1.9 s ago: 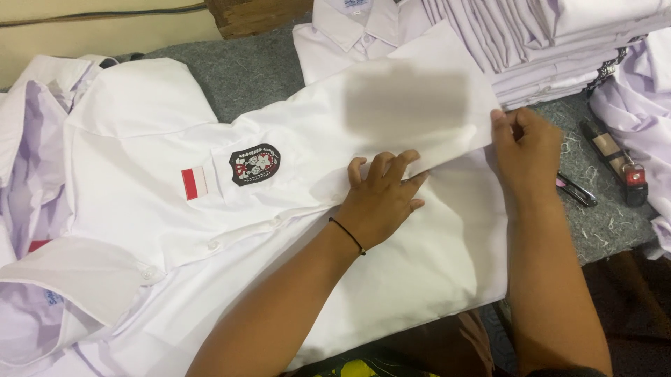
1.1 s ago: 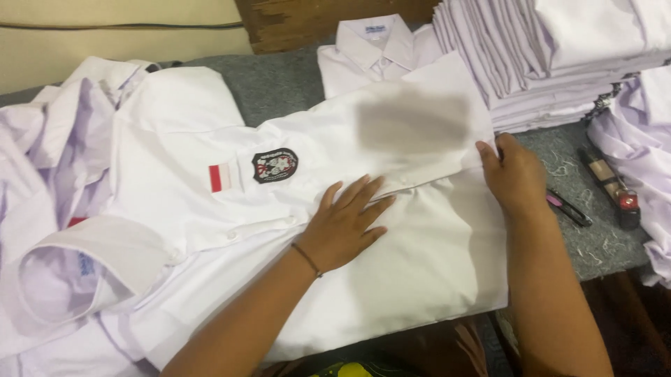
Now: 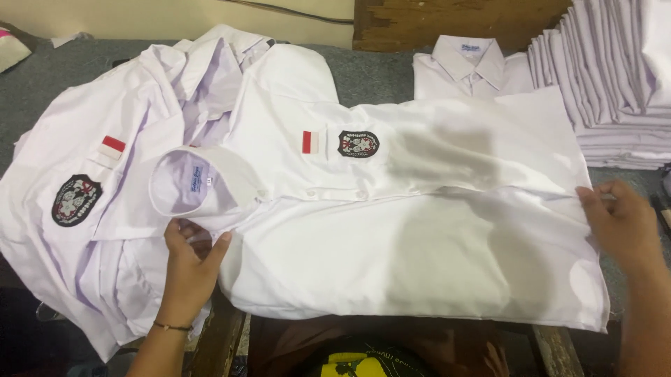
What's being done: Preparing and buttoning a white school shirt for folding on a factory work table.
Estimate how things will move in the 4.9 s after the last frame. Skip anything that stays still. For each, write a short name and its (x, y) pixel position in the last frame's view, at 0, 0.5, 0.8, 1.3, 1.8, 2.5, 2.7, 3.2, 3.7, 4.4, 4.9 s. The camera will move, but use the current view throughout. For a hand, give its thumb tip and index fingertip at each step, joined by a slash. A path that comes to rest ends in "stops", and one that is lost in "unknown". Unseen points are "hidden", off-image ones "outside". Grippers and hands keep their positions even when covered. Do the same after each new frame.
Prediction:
white short-sleeved school shirt with badge and flag patch: (362, 196) (345, 234) (343, 243) (320, 258) (369, 316) (423, 351) outside (365, 287) (367, 289) (391, 278) (388, 272)
left hand: (227, 236)/(189, 216) (190, 186)/(184, 167) (199, 168)/(198, 146) (170, 102)/(153, 61) (332, 146)/(363, 81) (254, 373)/(225, 361) outside (314, 175)/(306, 141) (294, 275)/(274, 296) (359, 263)/(347, 249) (388, 238)/(375, 189)
right hand: (583, 188)/(592, 204) (555, 371)/outside (531, 242)/(530, 237) (489, 352)/(479, 357) (506, 238)/(531, 115) outside (615, 345)/(612, 334) (521, 173)/(530, 167) (483, 267)/(507, 286) (453, 238)/(453, 232) (385, 205)/(382, 204)

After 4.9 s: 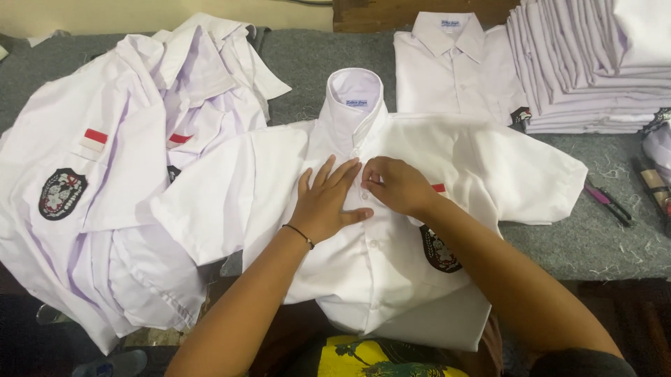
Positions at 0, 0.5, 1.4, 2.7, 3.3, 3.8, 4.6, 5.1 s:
white short-sleeved school shirt with badge and flag patch: (373, 246) (371, 247) (368, 233) (371, 211) stops
left hand: (371, 213)/(357, 167) (372, 212)/(356, 167) (329, 56)/(323, 53) (334, 77)/(331, 70) (330, 76)/(324, 70) (333, 79)/(337, 69) (354, 100)/(368, 100) (358, 77)/(368, 77)
right hand: (368, 182)/(365, 182) (373, 193)/(374, 191) (419, 50)/(420, 70) (391, 99)/(391, 100) (392, 96)/(381, 102) (395, 111)/(390, 118) (390, 118)/(389, 113) (395, 118)/(379, 128)

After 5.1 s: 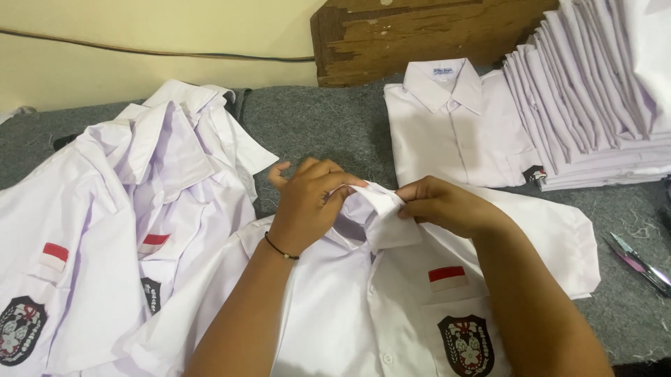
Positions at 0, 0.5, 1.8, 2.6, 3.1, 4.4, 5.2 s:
left hand: (355, 185)/(366, 185) (353, 186)/(360, 187) (353, 189)/(369, 190) (350, 180)/(357, 176) (357, 188)/(358, 162) (335, 185)/(342, 184) (338, 194)/(341, 191)
right hand: (399, 209)/(382, 221) (397, 192)/(395, 202) (380, 184)/(378, 184) (403, 228)/(374, 194) (391, 198)/(377, 181) (391, 190)/(384, 184) (397, 183)/(388, 178)

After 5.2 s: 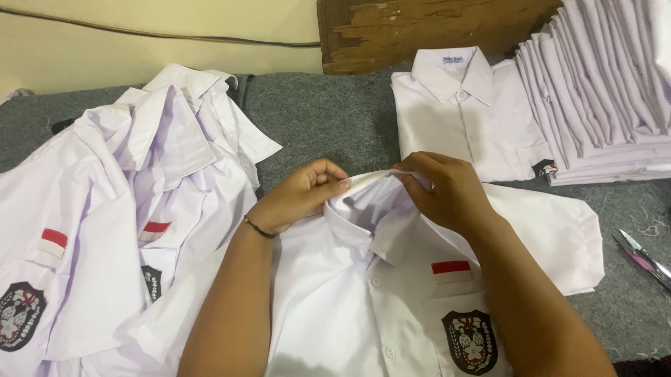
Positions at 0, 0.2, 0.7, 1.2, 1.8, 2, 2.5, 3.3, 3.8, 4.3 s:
white short-sleeved school shirt with badge and flag patch: (383, 319) (381, 317) (384, 319) (390, 335) (393, 342) (392, 345) stops
left hand: (345, 186)/(347, 182) (341, 210)/(334, 219) (326, 201)/(331, 210) (356, 261)/(345, 239) (330, 247)/(338, 225) (338, 252)/(340, 239) (343, 257)/(342, 250) (352, 210)/(353, 216) (355, 215)/(341, 212) (344, 249)/(346, 248)
right hand: (405, 175)/(397, 170) (406, 172)/(401, 168) (401, 183)/(398, 181) (365, 211)/(360, 216) (381, 196)/(370, 201) (390, 187)/(375, 189) (386, 192)/(371, 196) (376, 210)/(367, 220) (379, 204)/(365, 210) (375, 209)/(371, 208)

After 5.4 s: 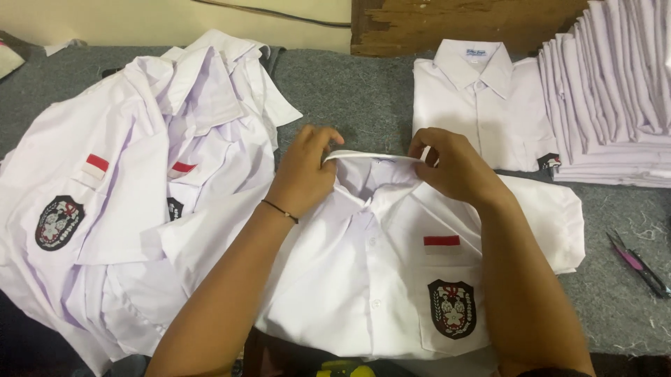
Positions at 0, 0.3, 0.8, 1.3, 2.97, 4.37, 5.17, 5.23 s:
white short-sleeved school shirt with badge and flag patch: (374, 283) (373, 280) (372, 278) (373, 281) (394, 362) (378, 310) stops
left hand: (328, 163)/(338, 144) (317, 159)/(338, 145) (335, 126)/(342, 138) (349, 136)/(325, 144) (228, 241)/(237, 226) (398, 217)/(386, 220) (366, 194)/(370, 167) (367, 194)/(368, 165)
right hand: (419, 169)/(414, 155) (421, 159)/(414, 148) (416, 129)/(404, 144) (413, 156)/(427, 163) (627, 274)/(609, 264) (411, 179)/(412, 176) (355, 264)/(363, 216) (354, 264)/(363, 216)

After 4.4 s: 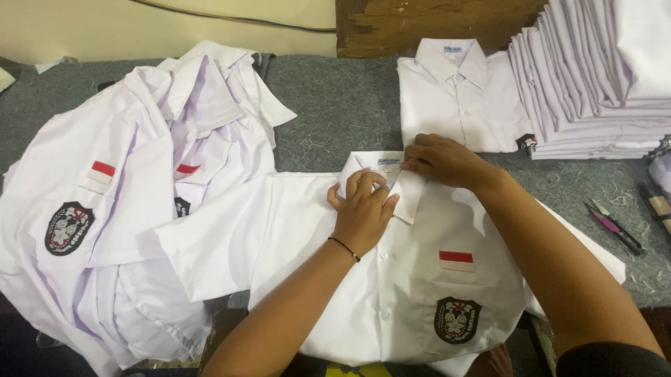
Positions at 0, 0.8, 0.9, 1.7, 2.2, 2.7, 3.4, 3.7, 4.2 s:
left hand: (396, 198)/(386, 203) (366, 179)/(366, 155) (366, 180)/(365, 153) (392, 222)/(391, 188) (390, 218)/(392, 191) (388, 213)/(387, 181) (372, 196)/(359, 167) stops
right hand: (405, 164)/(406, 162) (360, 244)/(364, 200) (360, 244)/(364, 200) (399, 198)/(395, 173) (398, 178)/(400, 157) (394, 181)/(411, 148) (387, 203)/(383, 176) (386, 202)/(386, 185) (399, 208)/(404, 175)

